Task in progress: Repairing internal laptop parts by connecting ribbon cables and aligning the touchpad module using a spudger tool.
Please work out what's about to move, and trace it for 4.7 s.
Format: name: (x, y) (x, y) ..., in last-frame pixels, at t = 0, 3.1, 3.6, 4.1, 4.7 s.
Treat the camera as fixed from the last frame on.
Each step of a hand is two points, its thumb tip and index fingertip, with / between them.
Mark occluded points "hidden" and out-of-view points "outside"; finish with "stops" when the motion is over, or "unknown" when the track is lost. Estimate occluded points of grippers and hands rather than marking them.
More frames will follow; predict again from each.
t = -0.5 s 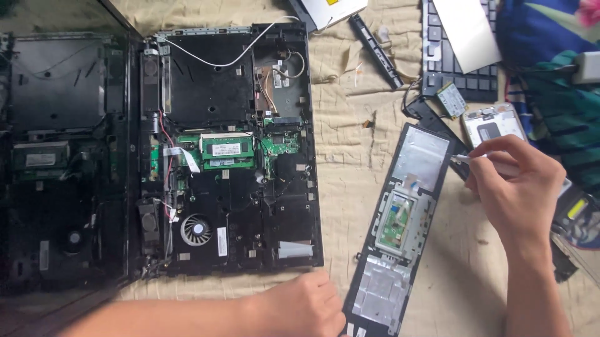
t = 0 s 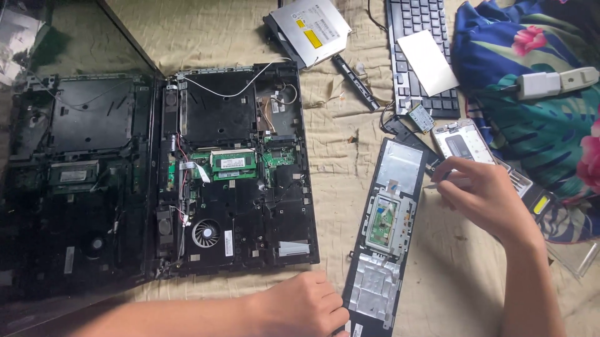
silver precision screwdriver tool: (452, 183) (410, 173) (395, 168) (400, 169) (406, 171)
black palm rest panel with touchpad module: (387, 234) (383, 206) stops
right hand: (447, 189)/(435, 192) (393, 178)/(394, 181) (374, 196)/(380, 171) (383, 184)/(385, 177) (387, 182)/(389, 174)

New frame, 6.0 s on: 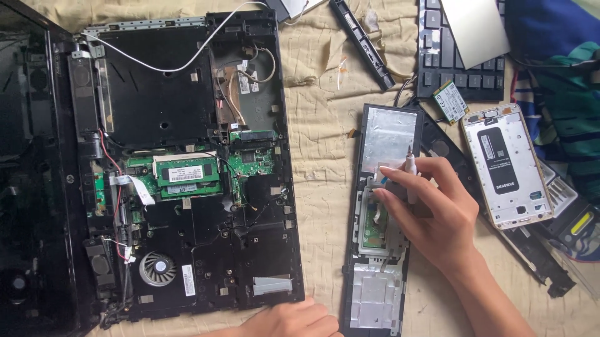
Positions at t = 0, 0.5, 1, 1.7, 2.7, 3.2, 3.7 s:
silver precision screwdriver tool: (411, 175) (409, 176) (414, 180) (420, 200) (418, 199) (423, 198) (424, 195)
touchpad ribbon cable with blue tip: (382, 192) (380, 192) (384, 200) (384, 216) (382, 216) (386, 213) (386, 212)
right hand: (381, 189)/(388, 170) (379, 187)/(387, 170) (385, 192)/(390, 178) (391, 210)/(399, 206) (388, 212)/(396, 206) (390, 210)/(399, 202) (399, 202)/(400, 199)

